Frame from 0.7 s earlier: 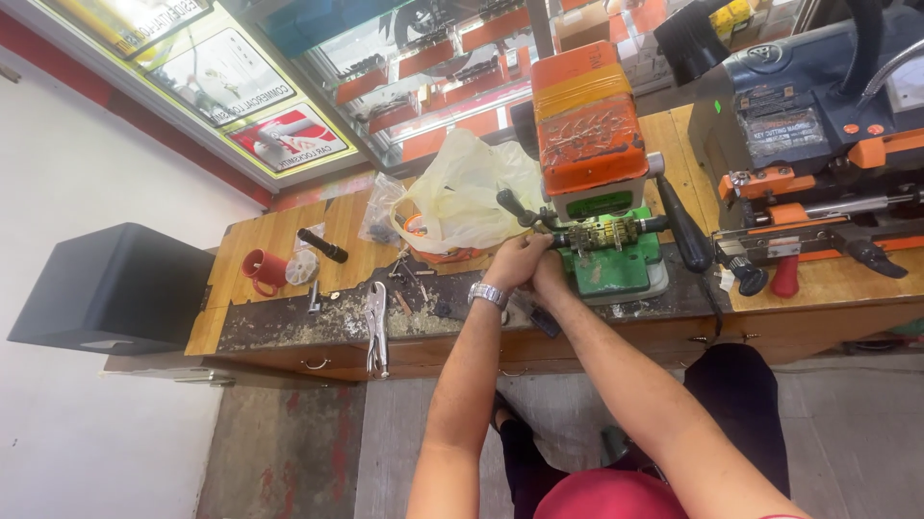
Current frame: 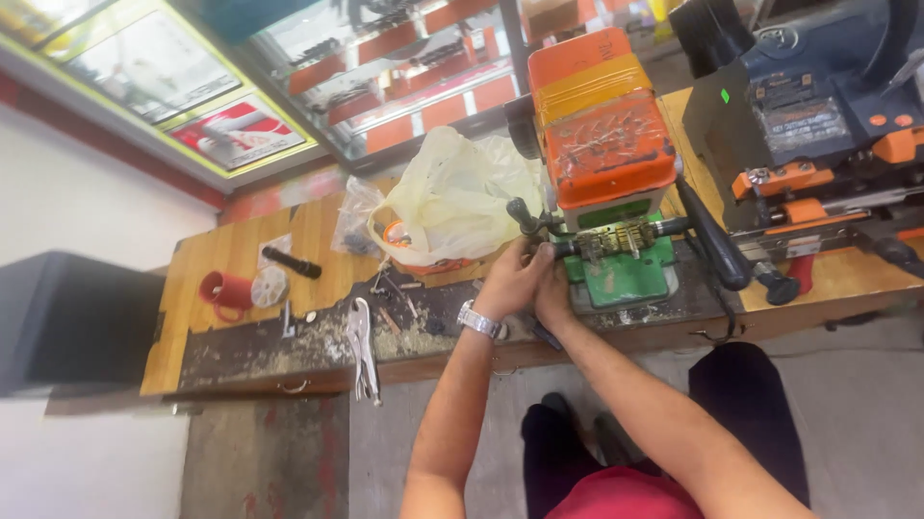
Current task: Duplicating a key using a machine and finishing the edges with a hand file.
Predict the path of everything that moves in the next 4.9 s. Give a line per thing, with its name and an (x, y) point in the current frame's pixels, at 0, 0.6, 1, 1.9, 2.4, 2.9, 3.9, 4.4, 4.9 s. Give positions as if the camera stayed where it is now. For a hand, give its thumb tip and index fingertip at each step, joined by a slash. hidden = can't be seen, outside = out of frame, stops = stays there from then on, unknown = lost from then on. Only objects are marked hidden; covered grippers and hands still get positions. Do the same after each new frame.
left hand: (556, 243)/(544, 238) (546, 228)/(537, 226) (514, 237)/(517, 236) (560, 250)/(543, 235) (565, 243)/(543, 232) (548, 233)/(539, 243) (551, 229)/(553, 259) (550, 232)/(555, 251) (566, 252)/(545, 235)
right hand: (542, 251)/(534, 247) (547, 238)/(535, 240) (549, 234)/(540, 249) (533, 255)/(518, 265) (519, 265)/(506, 274) (530, 268)/(521, 266) (592, 269)/(585, 234) (602, 273)/(590, 240) (606, 277)/(592, 242)

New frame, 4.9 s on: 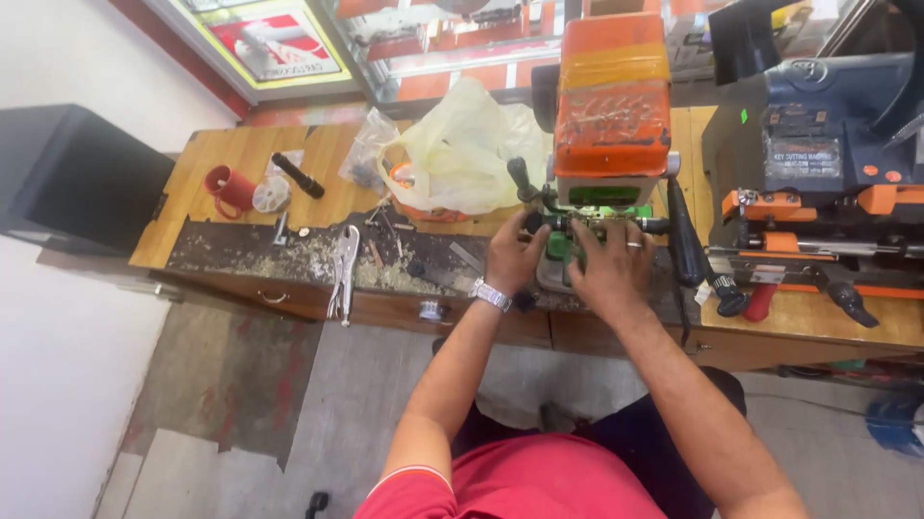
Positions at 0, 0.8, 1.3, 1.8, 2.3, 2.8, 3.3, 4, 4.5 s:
right hand: (578, 259)/(574, 224) (585, 259)/(577, 224) (585, 257)/(577, 222) (587, 256)/(579, 222) (587, 255)/(581, 221) (578, 253)/(578, 219) (575, 251)/(577, 217) (577, 239)/(577, 217) (575, 240)/(576, 223)

